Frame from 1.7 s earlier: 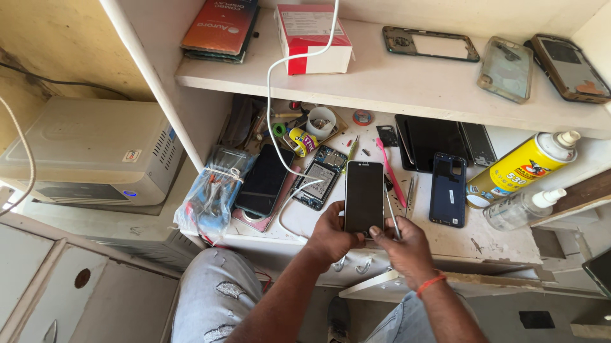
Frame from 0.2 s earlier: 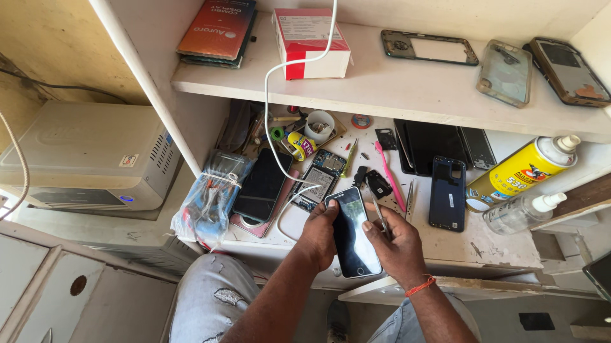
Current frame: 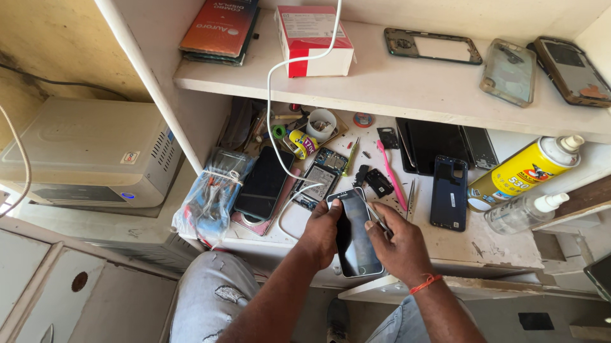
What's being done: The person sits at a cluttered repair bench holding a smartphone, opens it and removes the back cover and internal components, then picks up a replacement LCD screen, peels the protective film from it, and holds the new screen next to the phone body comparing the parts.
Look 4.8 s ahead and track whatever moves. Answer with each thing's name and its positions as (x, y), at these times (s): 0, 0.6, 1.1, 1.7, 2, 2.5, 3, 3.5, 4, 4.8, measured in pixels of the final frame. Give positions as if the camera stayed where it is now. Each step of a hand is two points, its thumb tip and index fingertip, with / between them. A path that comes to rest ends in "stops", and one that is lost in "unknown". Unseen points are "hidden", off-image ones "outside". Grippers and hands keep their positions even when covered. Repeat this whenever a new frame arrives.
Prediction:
black smartphone with home button: (354, 233) (357, 234) (338, 250) (354, 240) (383, 220) (409, 176) (419, 155) (419, 153) (423, 149) (423, 149)
thin metal pry tool: (378, 219) (414, 208) (410, 204) (411, 221) stops
left hand: (338, 201)/(346, 204) (348, 210)/(347, 205) (320, 221)/(342, 225) (337, 216)/(347, 214) (339, 213)/(341, 211) (337, 217)/(344, 218) (337, 219)/(345, 219) (351, 218)/(349, 213) (329, 206)/(317, 175) (324, 218)/(299, 193)
right hand: (368, 225)/(371, 206) (416, 227)/(412, 211) (417, 217)/(423, 195) (378, 257)/(368, 250) (404, 241)/(394, 238) (422, 194)/(418, 197) (425, 176)/(419, 177) (433, 169)/(425, 174) (437, 168)/(422, 171) (349, 196)/(334, 199)

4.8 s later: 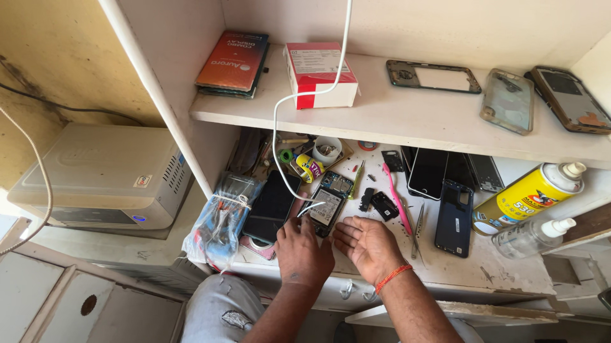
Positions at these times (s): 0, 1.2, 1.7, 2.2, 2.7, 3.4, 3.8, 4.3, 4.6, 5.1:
opened phone body with exposed battery: (327, 203) (333, 197) (354, 188) (343, 208) (354, 249) (346, 248) stops
left hand: (330, 240)/(305, 215) (332, 231)/(312, 226) (322, 237)/(314, 221) (325, 246)/(322, 232) (348, 231)/(348, 230) (345, 239)/(339, 234) (346, 238)/(340, 233) (346, 239)/(340, 232) (347, 239)/(341, 232) (342, 234)/(337, 232)
right hand: (355, 217)/(340, 220) (333, 210)/(337, 217) (355, 211)/(365, 213) (354, 228)/(362, 224) (371, 261)/(373, 261) (363, 231)/(361, 231) (362, 231)/(361, 230) (362, 229)/(361, 237) (361, 229)/(361, 239) (364, 238)/(361, 231)

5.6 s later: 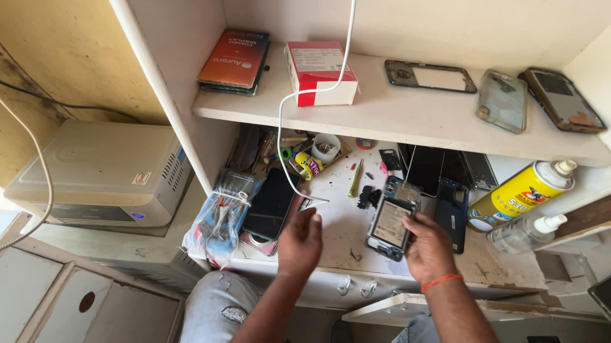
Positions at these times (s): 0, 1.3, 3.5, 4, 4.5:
opened phone body with exposed battery: (393, 218) (350, 240) hidden hidden hidden
left hand: (318, 216)/(315, 208) (343, 284)/(321, 224) outside outside outside
right hand: (407, 216)/(403, 208) (355, 232)/(360, 236) unknown

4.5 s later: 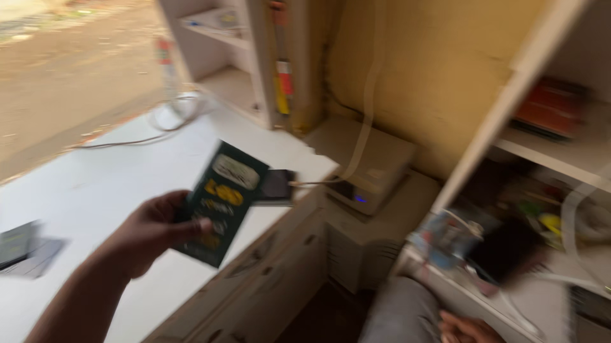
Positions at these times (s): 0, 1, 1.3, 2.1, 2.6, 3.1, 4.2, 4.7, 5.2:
green LCD package: (219, 202) (554, 334) (566, 334) (427, 269) outside outside outside stops
left hand: (205, 225)/(211, 210) outside/(539, 279) outside/(548, 273) (371, 244)/(382, 240) (543, 268)/(532, 262) (565, 261)/(565, 265) (540, 334)/outside (516, 308)/outside (524, 305)/(590, 342)
right hand: (470, 315)/(461, 305) outside outside outside outside outside outside outside outside

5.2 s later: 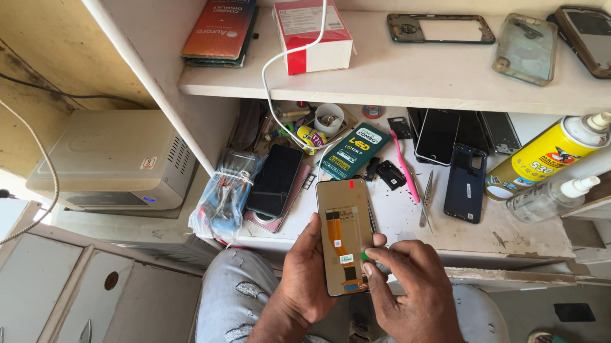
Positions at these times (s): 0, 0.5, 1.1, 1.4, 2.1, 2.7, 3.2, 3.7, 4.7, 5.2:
left hand: (313, 216)/(361, 213) (314, 219)/(364, 218) (320, 225)/(372, 233) (317, 226)/(374, 233) (346, 225)/(367, 226) (353, 215)/(368, 218) (350, 216)/(367, 218) (346, 218)/(365, 218) (312, 205)/(372, 215) (334, 212)/(374, 218)
right hand: (370, 270)/(372, 250) (370, 274)/(371, 261) (369, 269)/(372, 260) (367, 267)/(373, 259) (369, 259)/(375, 254) (367, 246)/(372, 243) (370, 252)/(374, 243) (369, 254)/(374, 247) (367, 260)/(370, 249) (369, 263)/(371, 256)

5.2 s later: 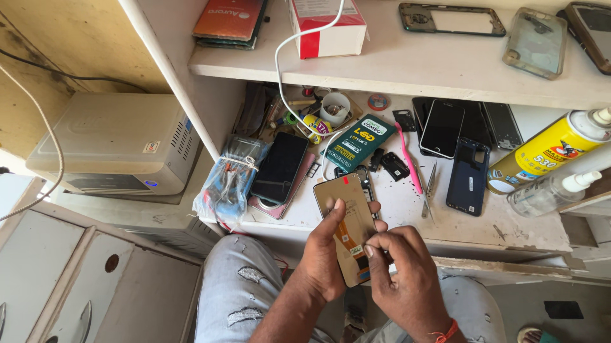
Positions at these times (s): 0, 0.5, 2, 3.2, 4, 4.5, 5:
replacement LCD screen with orange flex cable: (349, 229) (348, 231) (356, 236) (363, 240) (365, 244) stops
left hand: (337, 201)/(376, 208) (339, 203)/(374, 209) (305, 199)/(377, 210) (335, 208)/(384, 215) (341, 214)/(382, 225) stops
right hand: (370, 252)/(373, 245) (372, 254)/(374, 242) (368, 263)/(368, 248) (365, 271)/(363, 259) (367, 277)/(366, 264) (367, 277)/(364, 263) (366, 279)/(359, 270)

